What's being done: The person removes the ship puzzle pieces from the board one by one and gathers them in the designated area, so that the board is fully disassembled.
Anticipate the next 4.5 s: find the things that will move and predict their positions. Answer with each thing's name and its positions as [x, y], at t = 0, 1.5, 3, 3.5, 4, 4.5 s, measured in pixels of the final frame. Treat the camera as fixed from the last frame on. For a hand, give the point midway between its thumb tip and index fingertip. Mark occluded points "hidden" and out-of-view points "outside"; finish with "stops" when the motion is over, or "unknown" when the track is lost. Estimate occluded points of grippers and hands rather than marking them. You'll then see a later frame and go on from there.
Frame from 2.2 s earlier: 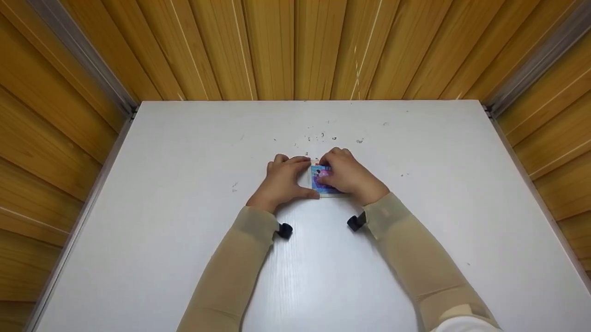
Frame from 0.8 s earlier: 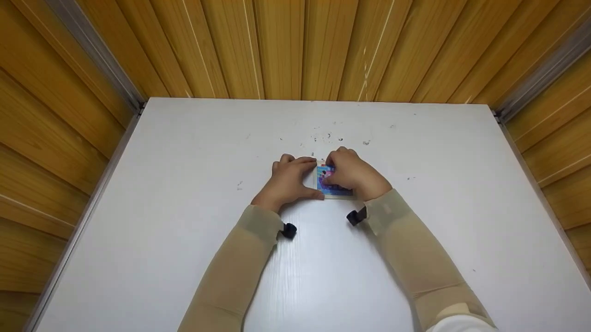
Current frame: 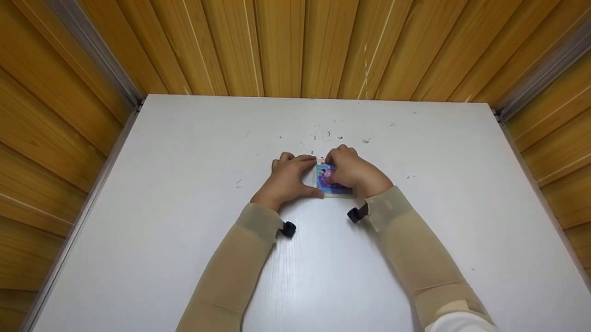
light blue puzzle piece with cartoon figure: [323, 170] [324, 170] [322, 169] [322, 168] [336, 152] [358, 144]
right hand: [332, 174] [329, 176] [330, 170] [331, 169] [345, 156] [366, 147]

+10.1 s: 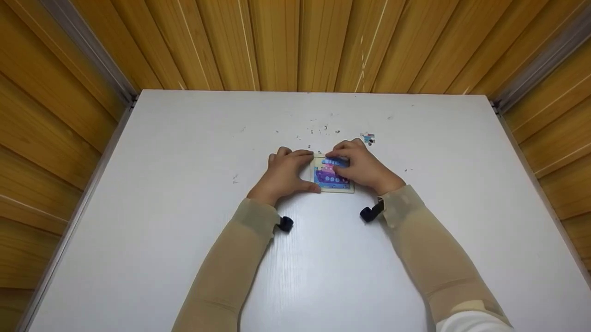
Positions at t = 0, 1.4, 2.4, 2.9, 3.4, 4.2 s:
blue and pink puzzle piece with lettering: [330, 162] [331, 162] [330, 159] [344, 148] [368, 134] [384, 136]
right hand: [335, 166] [334, 166] [336, 163] [352, 152] [375, 138] [394, 140]

